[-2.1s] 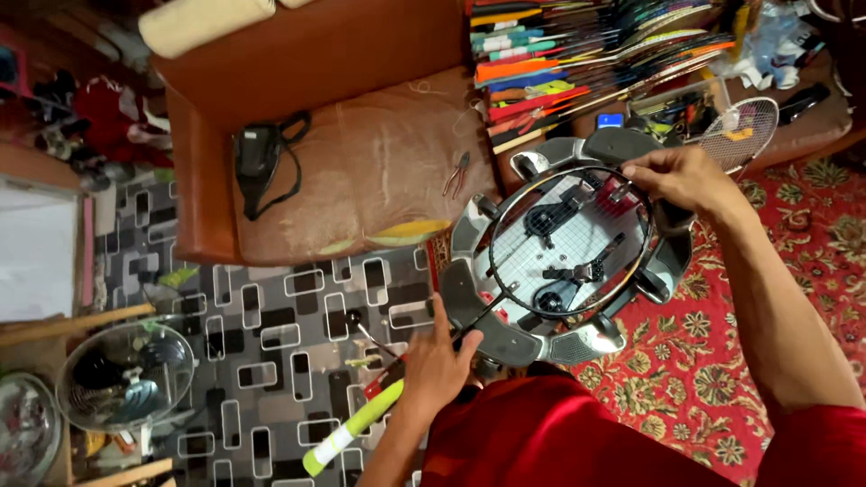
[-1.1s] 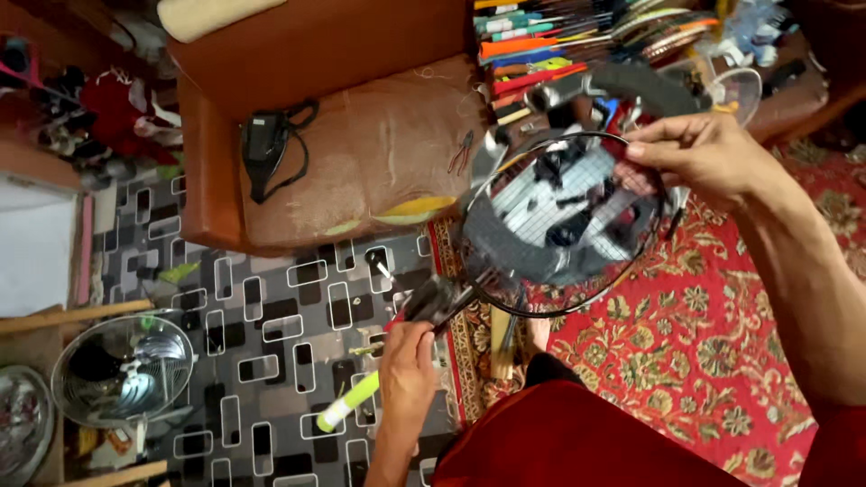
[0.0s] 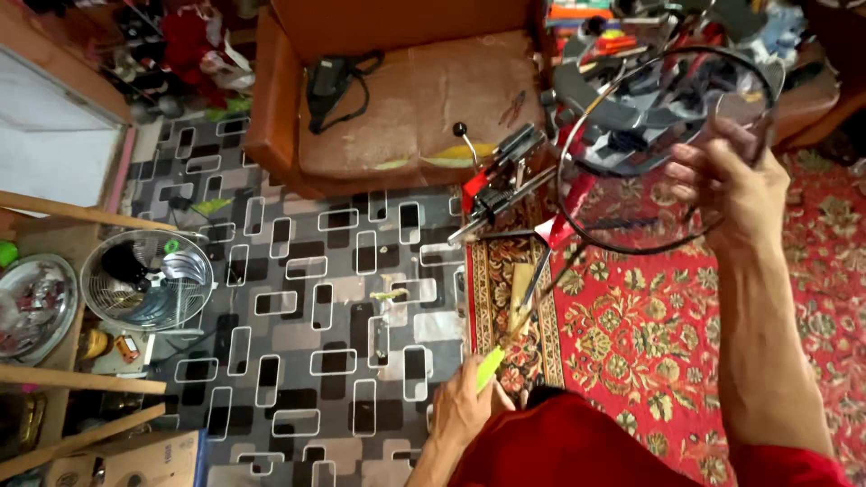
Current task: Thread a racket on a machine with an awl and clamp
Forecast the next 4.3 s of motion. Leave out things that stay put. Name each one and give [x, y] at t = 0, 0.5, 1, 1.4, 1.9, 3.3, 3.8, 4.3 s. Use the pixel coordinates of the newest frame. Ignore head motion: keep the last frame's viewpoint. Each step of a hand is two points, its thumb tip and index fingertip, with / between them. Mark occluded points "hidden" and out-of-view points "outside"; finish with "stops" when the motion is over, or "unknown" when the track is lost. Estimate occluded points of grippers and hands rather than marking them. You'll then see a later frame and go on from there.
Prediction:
black badminton racket with lime grip: [652, 165] [672, 129] [485, 121] [311, 157] [264, 81] outside outside outside
left hand: [490, 379]/[482, 364] [552, 389]/[544, 381] [477, 378]/[447, 375] [362, 355]/[342, 343] [300, 292]/[296, 287] [322, 88]/[322, 80] outside [441, 3]/[444, 13]
right hand: [707, 142]/[715, 126] outside/[839, 78] [615, 83]/[504, 81] [337, 156]/[345, 143] [268, 79]/[277, 75] outside unknown

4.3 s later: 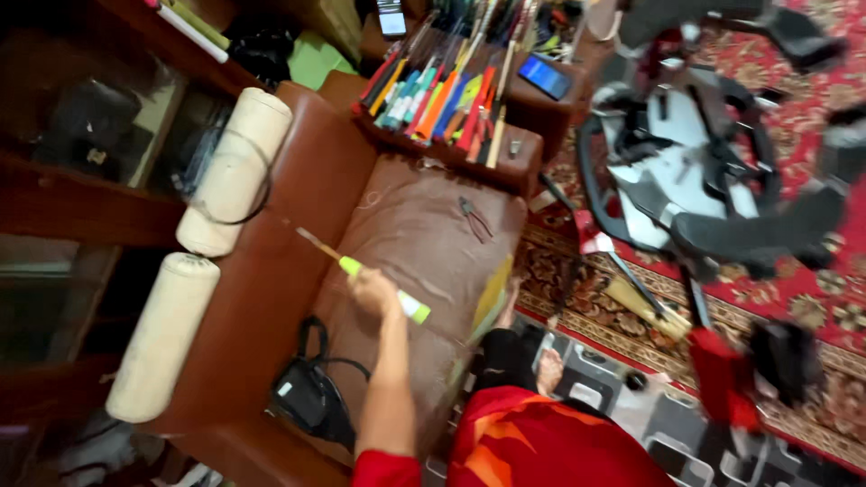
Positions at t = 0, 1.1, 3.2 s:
black badminton racket with lime grip: [230, 183] [255, 158] [251, 110]
left hand: [358, 273]/[368, 273] [374, 210]/[375, 222] [390, 145]/[393, 145]
right hand: [799, 418]/[788, 416] [509, 222]/[511, 231] [459, 159]/[464, 171]

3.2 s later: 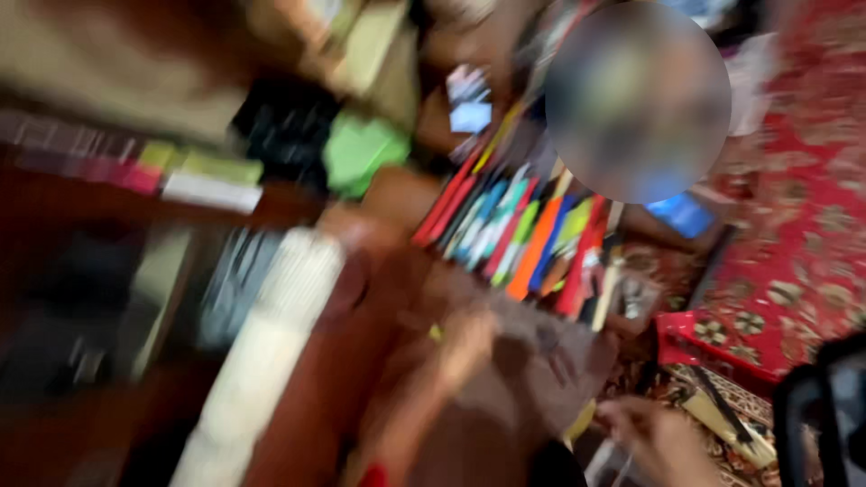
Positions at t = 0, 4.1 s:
left hand: [480, 329]/[483, 324] [412, 66]/[414, 65]
right hand: [605, 416]/[605, 422] [802, 462]/[792, 435]

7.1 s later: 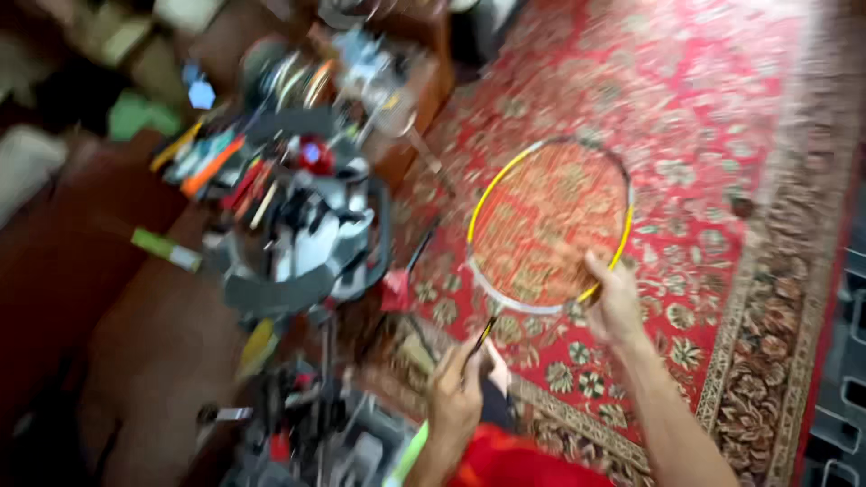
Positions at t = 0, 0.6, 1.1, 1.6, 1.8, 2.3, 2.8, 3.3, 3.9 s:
yellow and white badminton racket with orange strings: [545, 233] [350, 147] [303, 161] [308, 163] [308, 162] [309, 163] [312, 166] [310, 166] [319, 170]
left hand: [478, 349]/[478, 330] [334, 240]/[342, 234] [291, 235]/[289, 230] [288, 235]/[287, 226] [290, 232]/[290, 226] [291, 232]/[293, 226] [292, 233]/[293, 228] [290, 229]/[290, 226] [310, 302]/[292, 299]
right hand: [587, 246]/[583, 233] [419, 116]/[414, 120] [320, 92]/[322, 98] [323, 98]/[319, 98] [319, 94]/[319, 95] [311, 88]/[317, 97] [319, 90]/[324, 99] [325, 106]/[321, 100] [326, 104]/[320, 104]

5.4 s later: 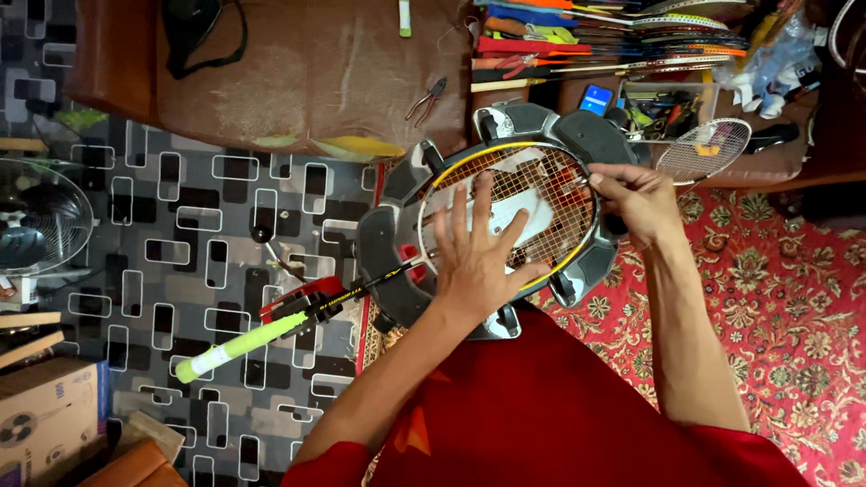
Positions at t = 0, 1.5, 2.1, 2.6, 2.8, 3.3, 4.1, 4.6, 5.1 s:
grey stringing machine turntable with mounting arms: [498, 222] [498, 222] [498, 222] [498, 222] [498, 222] [498, 222] [498, 222] [506, 221] [515, 216]
left hand: [553, 271]/[524, 218] [370, 301]/[357, 273] [362, 297]/[354, 272] [448, 282]/[420, 230] [448, 282]/[419, 229] [447, 281]/[419, 228] [447, 282]/[405, 226] [378, 308]/[382, 305] [400, 262]/[410, 256]
right hand: [590, 178]/[593, 166] [592, 173]/[588, 164] [591, 173]/[588, 165] [626, 158]/[631, 146] [652, 165]/[654, 136] [645, 152]/[640, 140] [630, 128]/[638, 152] [633, 141]/[635, 148] [649, 133]/[648, 153]

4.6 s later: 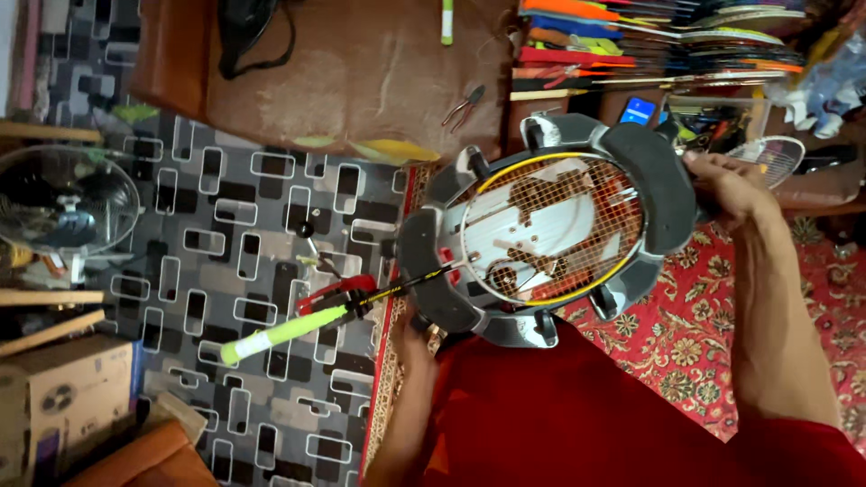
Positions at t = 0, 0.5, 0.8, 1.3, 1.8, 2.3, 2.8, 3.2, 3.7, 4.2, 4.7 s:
yellow and white badminton racket with orange strings: [547, 230] [547, 230] [547, 230] [547, 230] [504, 274] [551, 273] [610, 256] [598, 248] [594, 254] [589, 254] [587, 259]
grey stringing machine turntable with mounting arms: [545, 230] [554, 226] [562, 222] [573, 223] [550, 235] [552, 226] [556, 233] stops
left hand: [410, 308]/[413, 306] [434, 265]/[444, 259] [435, 262]/[446, 258] [421, 302]/[431, 293] [247, 324]/[244, 323] [400, 288]/[394, 274] [523, 298]/[504, 283] [507, 280]/[498, 271] [508, 280]/[502, 273] [511, 284]/[511, 279] [532, 295]/[521, 285]
right hand: [684, 155]/[685, 163] [701, 148]/[699, 169] [709, 146]/[711, 167] [710, 156]/[709, 173] [705, 162]/[714, 180] [711, 256]/[703, 261] [706, 283]/[702, 271] [703, 286]/[694, 308] [698, 282]/[682, 313] [669, 334]/[681, 327] [648, 344]/[642, 341]

